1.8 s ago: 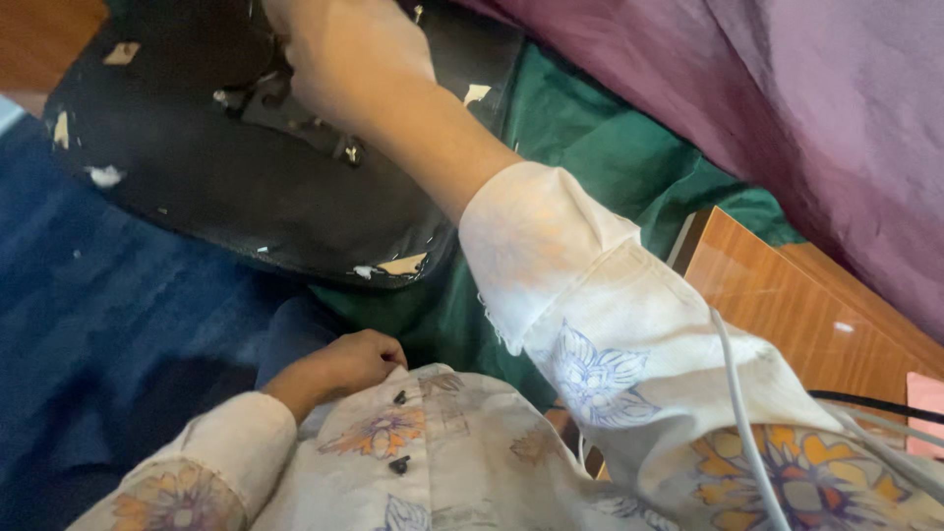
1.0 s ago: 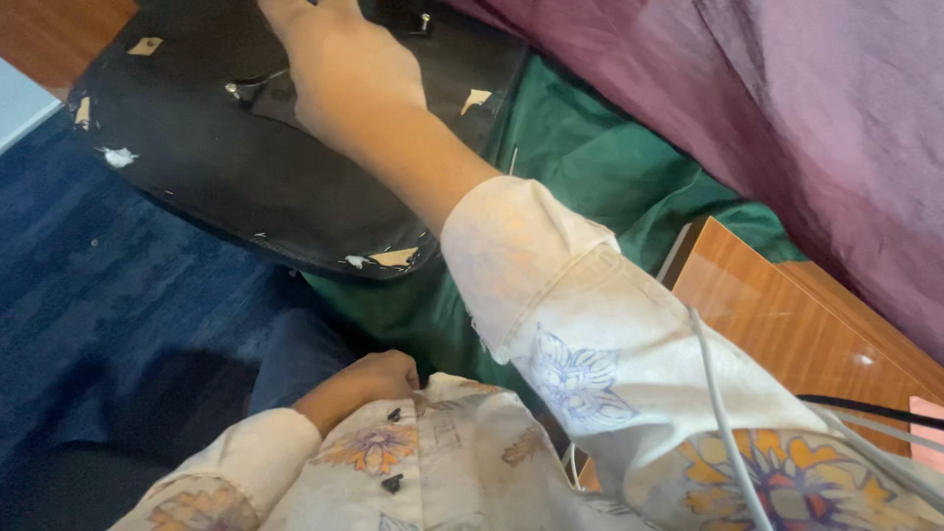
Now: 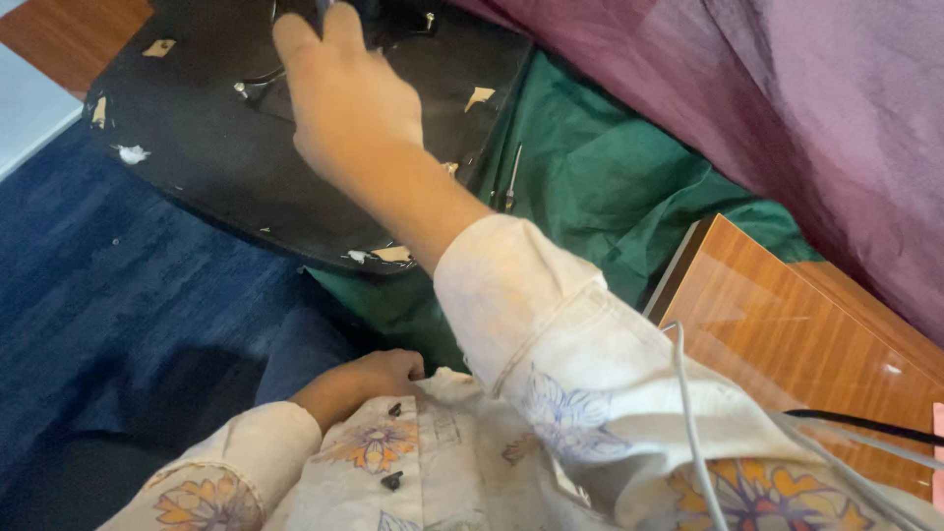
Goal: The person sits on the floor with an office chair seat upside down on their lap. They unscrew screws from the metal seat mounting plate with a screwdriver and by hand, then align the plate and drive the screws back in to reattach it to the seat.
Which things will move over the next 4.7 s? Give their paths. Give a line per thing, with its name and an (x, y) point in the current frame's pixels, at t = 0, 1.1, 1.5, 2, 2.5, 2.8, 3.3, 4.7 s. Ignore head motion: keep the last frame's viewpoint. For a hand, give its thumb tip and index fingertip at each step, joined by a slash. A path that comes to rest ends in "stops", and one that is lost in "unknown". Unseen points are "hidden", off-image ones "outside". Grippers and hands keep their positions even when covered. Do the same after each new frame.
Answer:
left hand: (432, 400)/(417, 381) (408, 385)/(416, 384) (409, 398)/(403, 390) (402, 379)/(412, 381) (406, 397)/(407, 386) (423, 390)/(422, 381) (425, 390)/(429, 378) (423, 399)/(424, 383)
right hand: (321, 110)/(291, 37) (313, 82)/(298, 62) (336, 97)/(305, 44) (330, 82)/(310, 35) (326, 87)/(315, 33) (337, 91)/(323, 22) (329, 81)/(312, 35) (319, 97)/(317, 20)

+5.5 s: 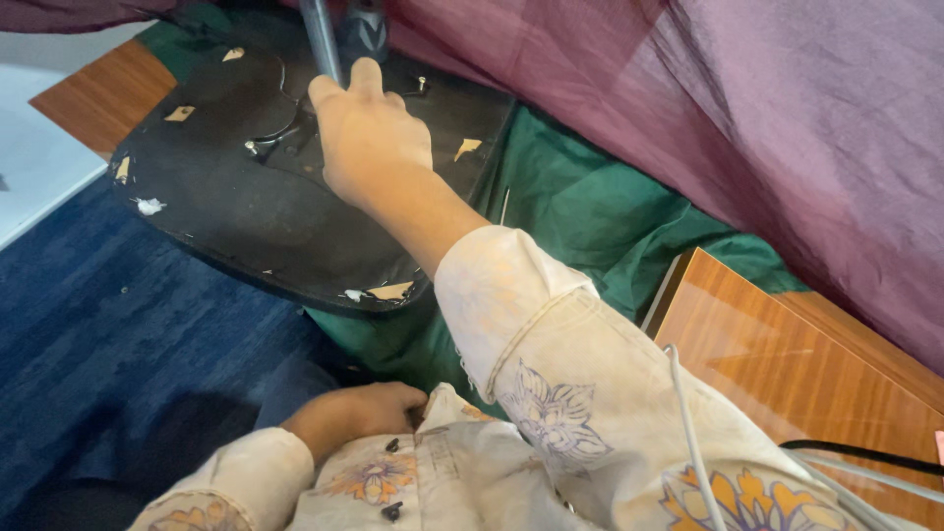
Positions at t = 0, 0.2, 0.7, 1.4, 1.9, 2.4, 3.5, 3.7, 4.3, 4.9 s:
left hand: (421, 437)/(424, 424) (422, 421)/(424, 415) (396, 319)/(397, 322) (354, 253)/(341, 190) (356, 253)/(351, 195) (353, 254)/(346, 195) (346, 263)/(342, 201) (344, 258)/(340, 194) (343, 261)/(340, 201) (343, 266)/(343, 205)
right hand: (343, 157)/(328, 104) (341, 154)/(325, 106) (336, 148)/(330, 99) (365, 144)/(353, 91) (357, 144)/(338, 97) (347, 154)/(325, 77) (323, 148)/(336, 98) (333, 157)/(313, 102) (324, 148)/(324, 101) (334, 157)/(314, 91)

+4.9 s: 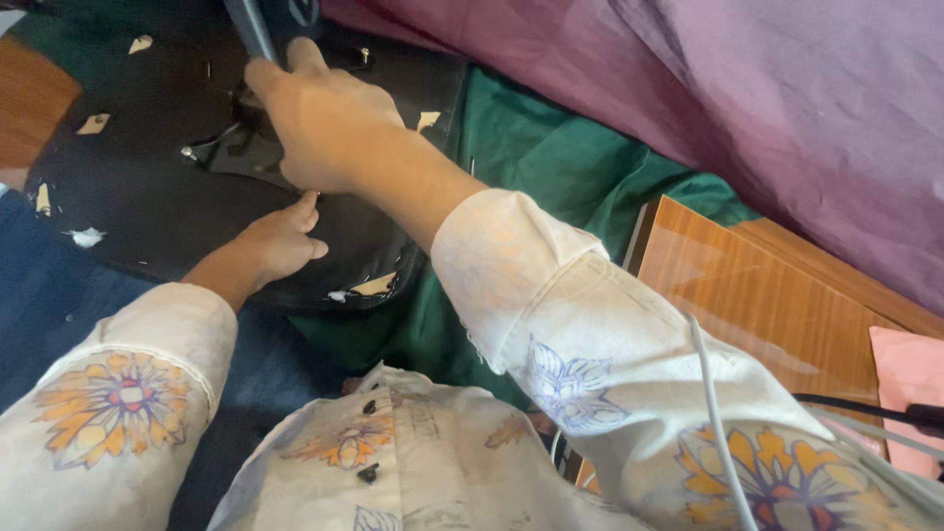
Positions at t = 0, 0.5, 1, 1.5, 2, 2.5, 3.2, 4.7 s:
small screwdriver: hidden hidden (317, 180) (316, 178) (315, 176) (314, 175) (291, 159) (290, 123)
left hand: (321, 253)/(307, 191) (317, 245)/(303, 184) (317, 241)/(311, 186) (317, 240)/(309, 184) (319, 238)/(313, 182) (317, 238)/(315, 190) (324, 157)/(288, 122) (317, 126)/(303, 101)
right hand: (300, 148)/(269, 82) (292, 135)/(253, 77) (302, 143)/(273, 85) (286, 137)/(251, 89) (288, 135)/(264, 101) (292, 130)/(268, 89) (271, 124)/(271, 69) (281, 107)/(270, 54)

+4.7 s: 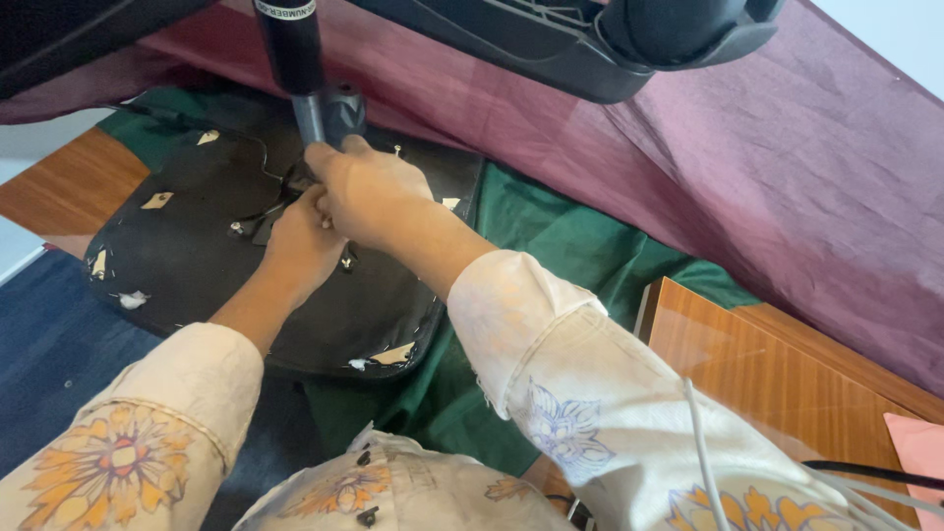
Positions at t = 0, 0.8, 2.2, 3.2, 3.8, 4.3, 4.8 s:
small screwdriver: (330, 220) (333, 239) hidden hidden hidden hidden hidden
left hand: (351, 222)/(341, 201) (347, 237)/(347, 212) (347, 228)/(336, 208) (348, 310)/(332, 263) stops
right hand: (327, 209)/(324, 170) (333, 235)/(325, 186) (330, 231)/(312, 186) (330, 228)/(309, 188) (331, 226)/(317, 177) (343, 236)/(321, 174) (331, 230)/(315, 172)

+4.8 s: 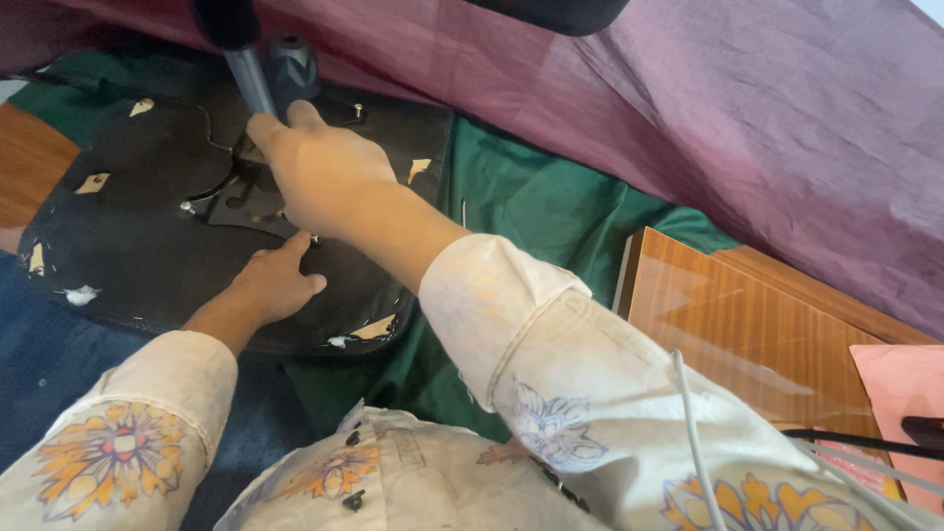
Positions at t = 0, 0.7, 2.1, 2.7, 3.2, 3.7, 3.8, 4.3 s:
right hand: (295, 194)/(269, 129) (292, 189)/(271, 134) (302, 200)/(268, 140) (291, 190)/(263, 137) (292, 192)/(259, 146) (297, 197)/(261, 140) (295, 192)/(262, 138) (306, 207)/(269, 137)

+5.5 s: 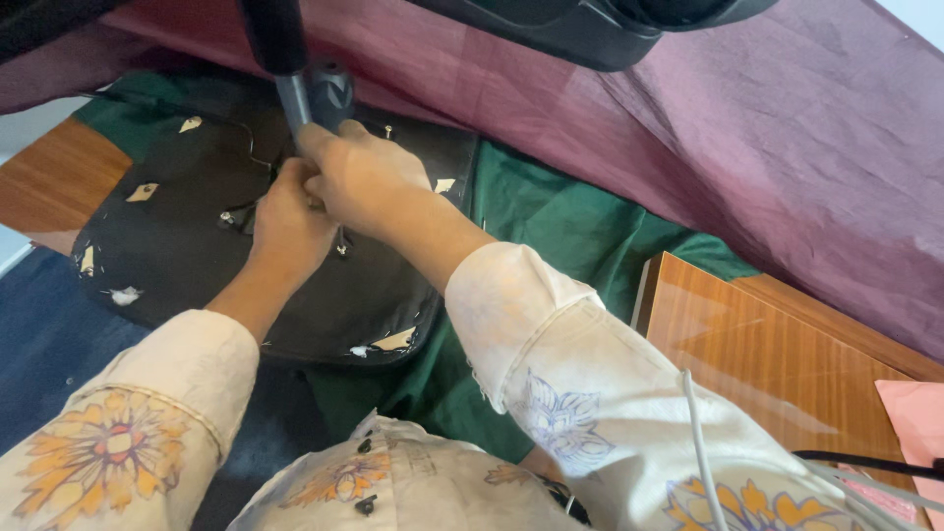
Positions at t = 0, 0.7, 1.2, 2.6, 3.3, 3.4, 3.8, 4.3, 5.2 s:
small screwdriver: (325, 208) (330, 221) (335, 228) (337, 208) (338, 186) (341, 184) (344, 178) (382, 141) (460, 99)
silver mounting screw: (341, 249) (335, 254) (337, 251) (350, 250) (349, 229) (352, 227) (358, 217) (407, 177) (494, 125)
left hand: (344, 198)/(322, 170) (333, 199)/(330, 172) (340, 202)/(326, 178) (364, 206)/(360, 187) (357, 191)/(355, 170) (362, 191)/(357, 165) (367, 184)/(361, 155) (403, 150)/(391, 128) (480, 109)/(460, 95)
right hand: (319, 190)/(312, 150) (323, 197)/(314, 156) (315, 198)/(337, 154) (327, 183)/(338, 154) (346, 183)/(338, 139) (348, 181)/(338, 137) (347, 178)/(338, 127) (387, 130)/(379, 86) (478, 75)/(469, 33)

